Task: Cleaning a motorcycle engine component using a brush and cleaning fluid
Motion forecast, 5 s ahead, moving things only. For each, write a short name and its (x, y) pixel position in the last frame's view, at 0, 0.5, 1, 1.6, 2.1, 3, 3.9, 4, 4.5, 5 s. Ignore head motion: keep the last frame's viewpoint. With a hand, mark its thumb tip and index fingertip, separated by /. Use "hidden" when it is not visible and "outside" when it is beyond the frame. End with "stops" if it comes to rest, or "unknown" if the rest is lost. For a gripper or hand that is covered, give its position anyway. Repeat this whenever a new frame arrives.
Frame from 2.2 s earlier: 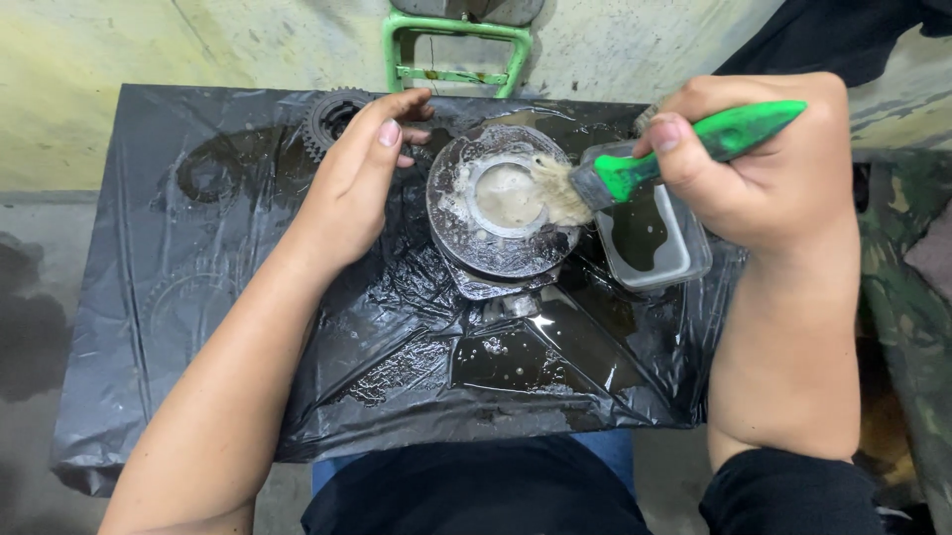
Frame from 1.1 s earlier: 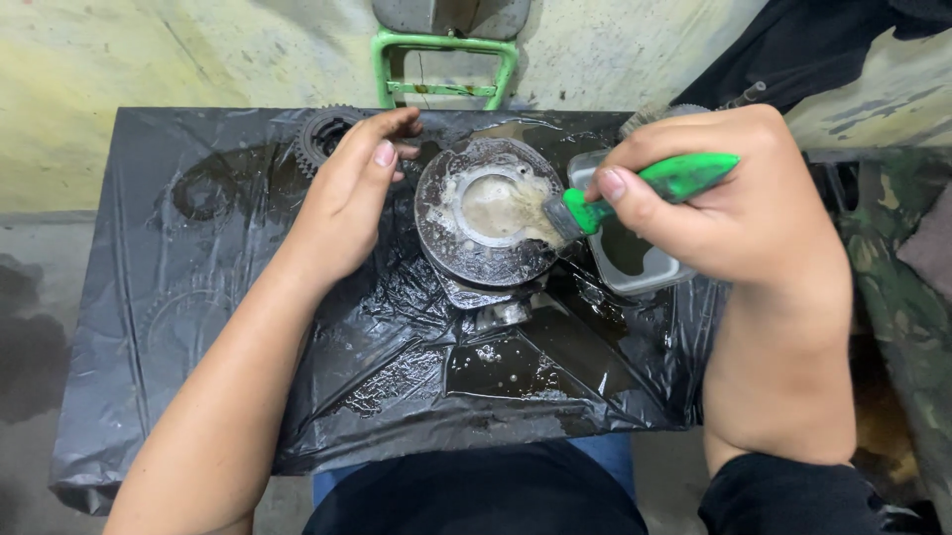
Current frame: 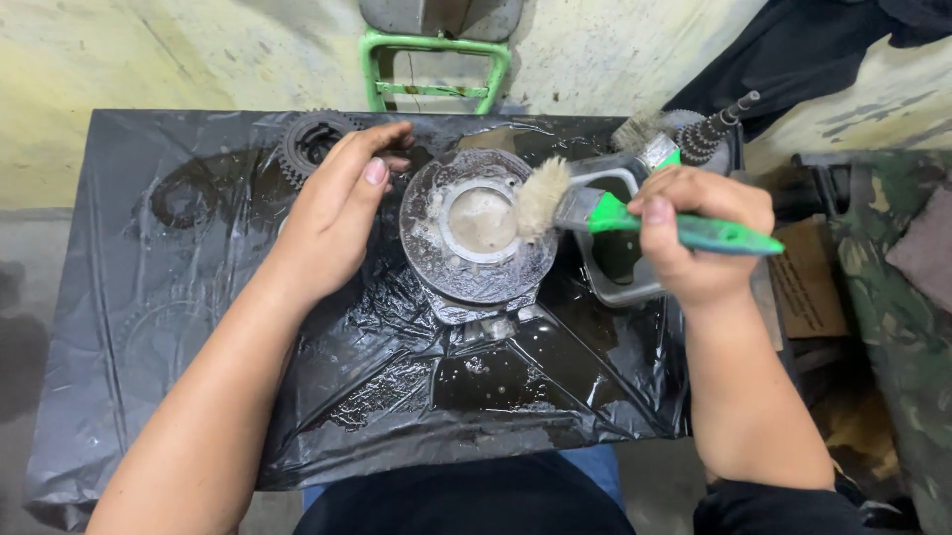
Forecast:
green-handled paintbrush with soapy bristles: (628, 217) (620, 252) (624, 235) (621, 231) (629, 234) (621, 222) (626, 225) (627, 202) (634, 225) (629, 224)
left hand: (379, 164)/(407, 130) (382, 166)/(409, 135) (406, 184)/(424, 155) (407, 181)/(425, 159) (407, 182)/(427, 161) (409, 186)/(429, 163) (419, 208)/(431, 163) (422, 219)/(432, 163) (434, 234)/(431, 159) (434, 235)/(431, 162)
right hand: (647, 195)/(649, 217) (639, 228)/(628, 248) (650, 206)/(644, 231) (643, 214)/(643, 240) (649, 208)/(647, 231) (647, 198)/(647, 222) (646, 188)/(634, 208) (656, 173)/(643, 189) (653, 185)/(642, 207) (652, 190)/(643, 215)

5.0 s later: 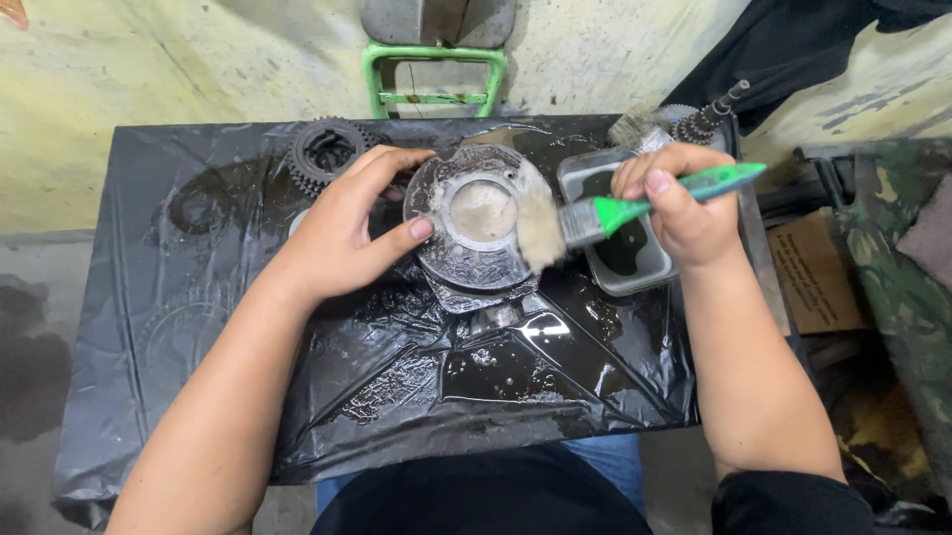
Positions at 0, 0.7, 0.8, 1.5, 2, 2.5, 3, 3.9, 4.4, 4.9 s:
green-handled paintbrush with soapy bristles: (625, 210) (620, 226) (620, 220) (608, 194) (566, 258) (516, 247) (537, 176) (497, 230) (580, 253) (559, 186)
left hand: (435, 224)/(430, 156) (435, 225)/(430, 157) (431, 218)/(432, 156) (412, 203)/(429, 158) (405, 197)/(432, 158) (377, 169)/(429, 156) (366, 166)/(406, 127) (368, 164)/(411, 129) stops
right hand: (645, 174)/(639, 201) (633, 196)/(635, 222) (640, 183)/(630, 213) (627, 168)/(621, 186) (575, 250)/(579, 257) (519, 257)/(524, 255) (546, 173)/(556, 179) (502, 247)/(503, 235) (597, 230)/(583, 252) (571, 179)/(579, 201)

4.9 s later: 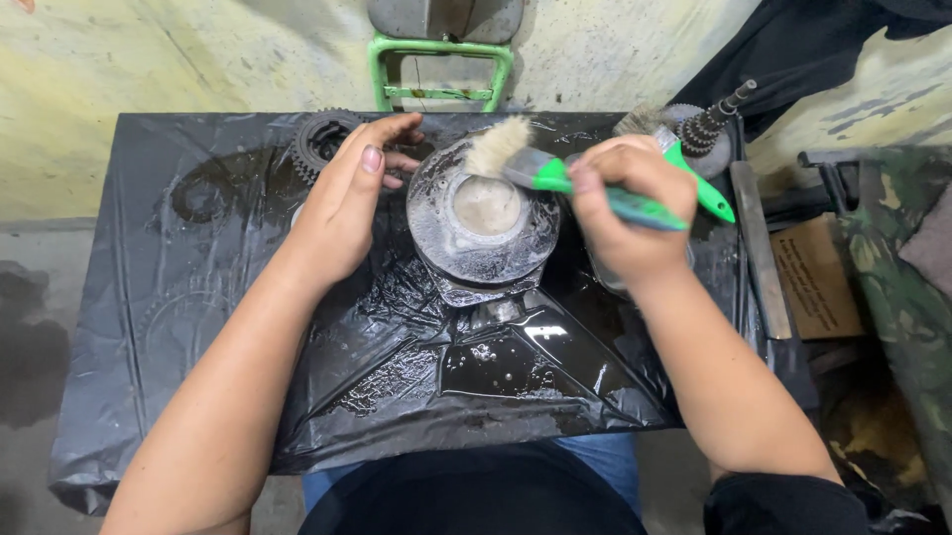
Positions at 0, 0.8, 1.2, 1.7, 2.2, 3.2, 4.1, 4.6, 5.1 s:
green-handled paintbrush with soapy bristles: (562, 178) (509, 222) (500, 222) (503, 228) (519, 189) (518, 195) (516, 195) (512, 184) (513, 198)
right hand: (575, 171)/(582, 194) (516, 227)/(524, 230) (503, 242)/(513, 227) (506, 252)/(515, 236) (514, 214)/(524, 196) (524, 208)/(520, 201) (519, 220)/(521, 201) (516, 216)/(515, 196) (519, 228)/(520, 207)

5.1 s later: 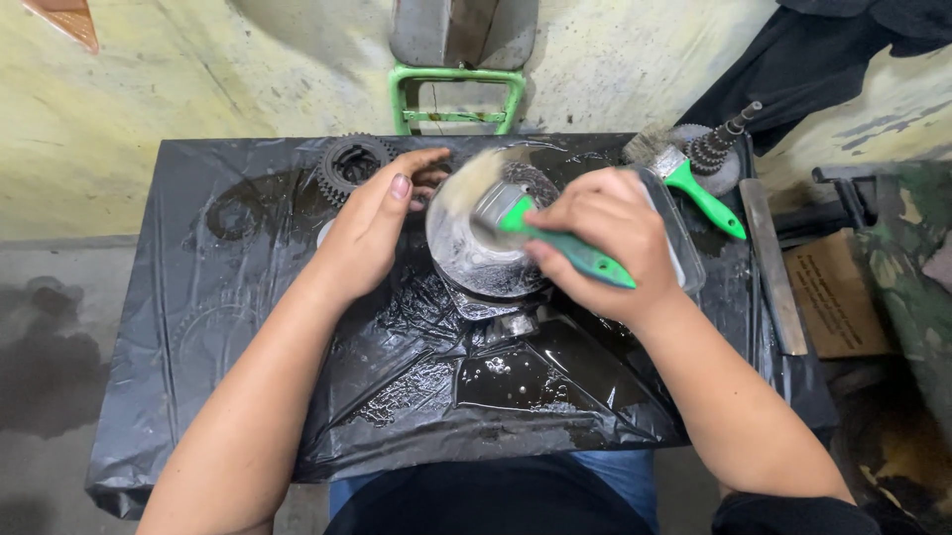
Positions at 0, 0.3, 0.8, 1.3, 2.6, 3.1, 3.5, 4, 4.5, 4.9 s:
green-handled paintbrush with soapy bristles: (527, 217) (533, 201) (539, 203) (535, 210) (595, 218) (607, 186) (612, 201) (648, 182) (611, 207) (657, 192)
right hand: (532, 245)/(533, 225) (535, 230)/(534, 207) (547, 221)/(543, 207) (544, 226)/(542, 220) (652, 193)/(609, 217) (689, 147)/(611, 167) (676, 154)/(622, 183) (732, 133)/(659, 162) (655, 157)/(613, 190) (726, 132)/(669, 174)

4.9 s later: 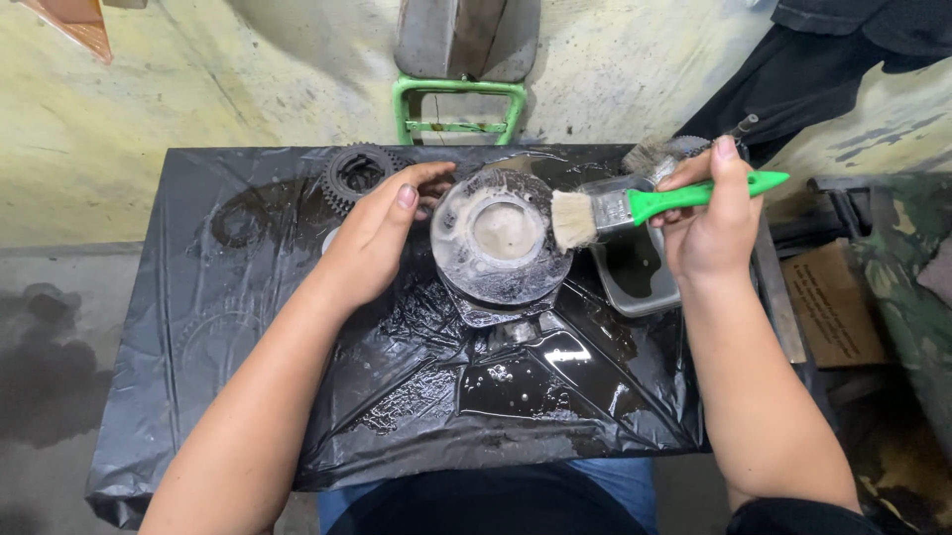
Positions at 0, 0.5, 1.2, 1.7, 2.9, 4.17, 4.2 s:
green-handled paintbrush with soapy bristles: (657, 202) (625, 204) (621, 146) (627, 119) (659, 144) (542, 175) (545, 170)
left hand: (408, 186)/(452, 168) (408, 184)/(452, 166) (410, 183)/(451, 166) (415, 188)/(449, 163) (440, 202)/(452, 167) stops
right hand: (725, 145)/(670, 185) (686, 173)/(639, 192) (704, 170)/(655, 141) (660, 176)/(642, 132) (640, 170)/(629, 154) (527, 203)/(569, 211) (527, 200)/(550, 207)

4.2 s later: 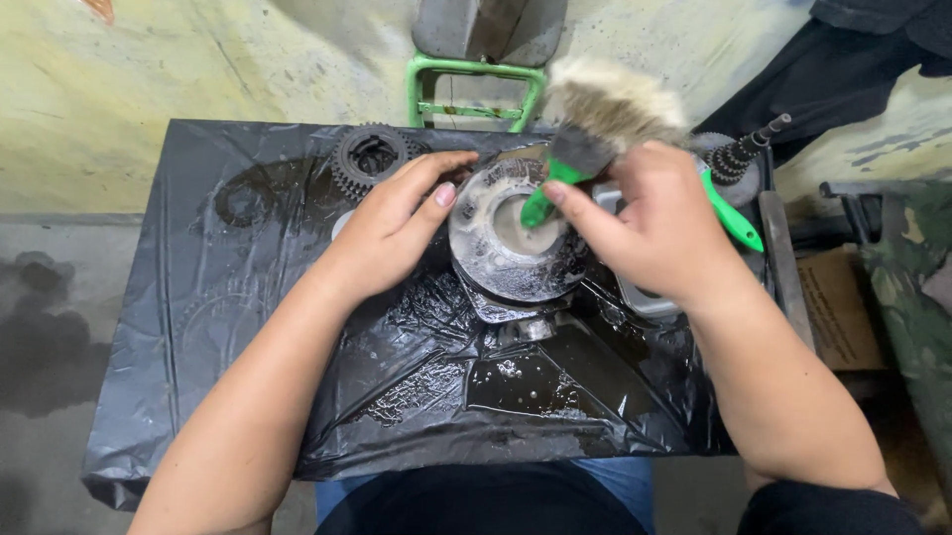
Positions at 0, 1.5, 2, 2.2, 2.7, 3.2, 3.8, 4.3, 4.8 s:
green-handled paintbrush with soapy bristles: (574, 160) (581, 146) (582, 140) (574, 147) (571, 159) (569, 159) (560, 177) (570, 173) (568, 174)
right hand: (553, 192)/(575, 199) (543, 156)/(541, 137) (536, 137)/(545, 168) (534, 141)/(547, 166) (531, 159)/(530, 161) (531, 161)/(530, 165) (516, 187)/(527, 199) (529, 171)/(544, 189) (528, 175)/(533, 185)

